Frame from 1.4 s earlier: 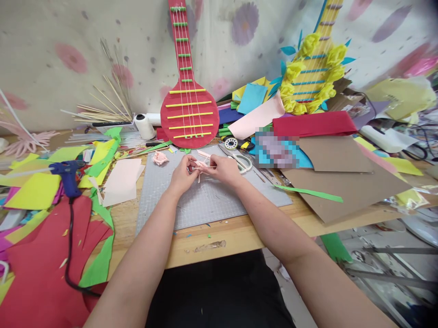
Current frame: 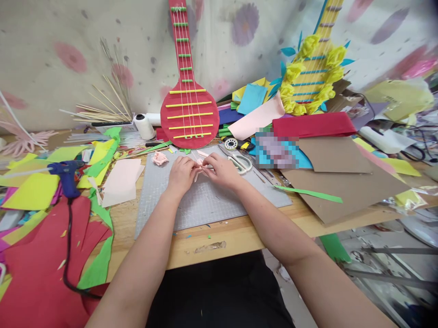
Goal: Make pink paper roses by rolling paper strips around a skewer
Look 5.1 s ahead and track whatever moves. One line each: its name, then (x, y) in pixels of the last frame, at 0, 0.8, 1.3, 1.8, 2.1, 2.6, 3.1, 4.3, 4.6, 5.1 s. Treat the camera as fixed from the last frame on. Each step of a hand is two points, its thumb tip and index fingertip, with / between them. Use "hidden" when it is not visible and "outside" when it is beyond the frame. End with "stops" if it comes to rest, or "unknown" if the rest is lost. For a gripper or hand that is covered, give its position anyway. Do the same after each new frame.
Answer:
pink folded paper flower: (199, 168) (199, 167) (201, 159) (200, 150) (196, 154) (192, 154) (193, 157) (204, 160) (205, 158) (197, 159)
wooden skewer: hidden hidden hidden hidden hidden (215, 162) (218, 166) (215, 175) (221, 178) (221, 172)
left hand: (200, 169)/(198, 170) (202, 170)/(200, 166) (200, 166)/(198, 166) (197, 159)/(198, 163) (196, 160)/(196, 161) (191, 161)/(193, 161) (192, 161)/(194, 160) (201, 166)/(203, 164) (203, 166)/(204, 163) (197, 163)/(197, 160)
right hand: (203, 169)/(203, 167) (204, 169)/(204, 169) (204, 167)/(203, 167) (203, 162)/(202, 162) (200, 165)/(197, 164) (219, 148)/(216, 154) (219, 147)/(209, 155) (205, 165)/(206, 162) (206, 163)/(208, 161) (208, 159)/(209, 160)

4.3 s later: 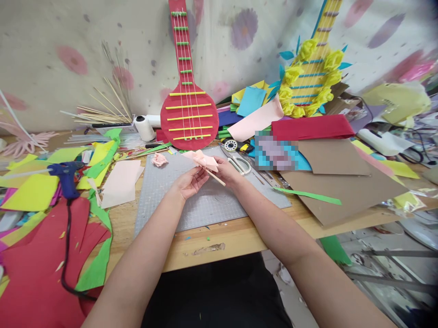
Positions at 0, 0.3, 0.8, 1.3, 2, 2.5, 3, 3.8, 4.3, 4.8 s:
pink folded paper flower: (203, 161) (204, 160) (196, 160) (199, 159) (199, 159) (198, 159) (195, 157) (193, 163) stops
wooden skewer: (214, 177) (220, 180) (220, 174) (219, 174) (206, 166) (206, 166) (202, 164) stops
left hand: (201, 167)/(203, 165) (202, 167)/(203, 165) (196, 164)/(197, 161) (195, 164)/(195, 163) (193, 163)/(193, 164) (192, 163)/(192, 163) (192, 163)/(193, 167) (191, 165)/(191, 164) stops
right hand: (205, 166)/(205, 164) (206, 165)/(208, 162) (207, 160)/(208, 162) (207, 169)/(205, 167) (203, 173)/(208, 165) (203, 170)/(211, 174) (203, 171)/(212, 171) (204, 164)/(211, 172) stops

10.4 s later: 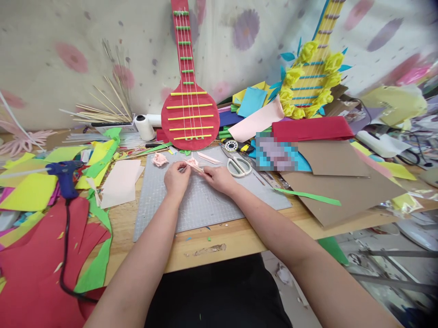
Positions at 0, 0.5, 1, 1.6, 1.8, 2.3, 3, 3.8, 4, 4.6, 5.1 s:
pink folded paper flower: (192, 164) (192, 161) (189, 163) (192, 162) (192, 163) (191, 164) (188, 162) (190, 161) (199, 168) (202, 167) (198, 165)
wooden skewer: (198, 170) (198, 169) (195, 171) (197, 169) (197, 169) (194, 171) (195, 168) (208, 151) stops
left hand: (189, 167)/(189, 165) (190, 164)/(189, 163) (186, 164)/(184, 166) (189, 165)/(184, 162) (189, 167)/(185, 163) (188, 169)/(182, 167) (186, 167)/(180, 163) (184, 167)/(179, 162) (192, 170)/(189, 164) (198, 171)/(191, 165) (194, 169)/(188, 166)
right hand: (200, 174)/(203, 176) (201, 173)/(204, 175) (198, 176)/(201, 177) (200, 171)/(204, 172) (199, 173)/(203, 173) (198, 176)/(200, 175) (200, 173)/(203, 174) (211, 161)/(213, 165) (202, 170)/(210, 167) (199, 176)/(206, 167) (205, 172)/(209, 167)

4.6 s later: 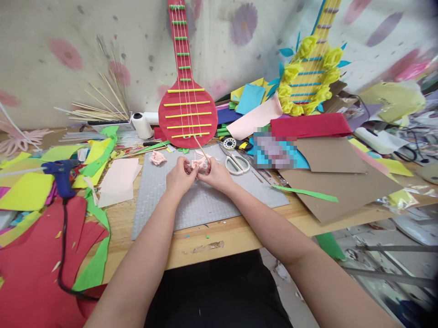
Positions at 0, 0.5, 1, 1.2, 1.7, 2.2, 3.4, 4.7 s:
left hand: (196, 169)/(189, 163) (192, 167)/(186, 164) (191, 168)/(186, 163) (188, 168)/(183, 162) (196, 171)/(201, 161) stops
right hand: (197, 173)/(205, 165) (203, 170)/(207, 165) (204, 166)/(210, 164) stops

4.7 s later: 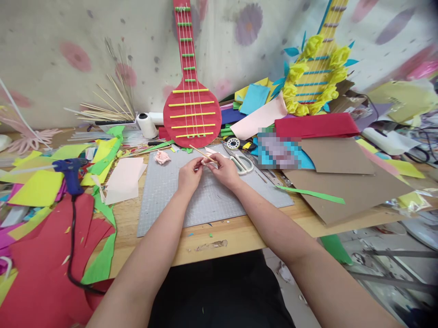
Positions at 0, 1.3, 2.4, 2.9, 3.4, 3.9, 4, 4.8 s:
left hand: (202, 167)/(205, 158) (203, 167)/(206, 159) (199, 167)/(206, 161) (198, 167)/(205, 158) (200, 171)/(204, 160) (194, 164)/(195, 159) (195, 163)/(195, 162) (202, 165)/(195, 165)

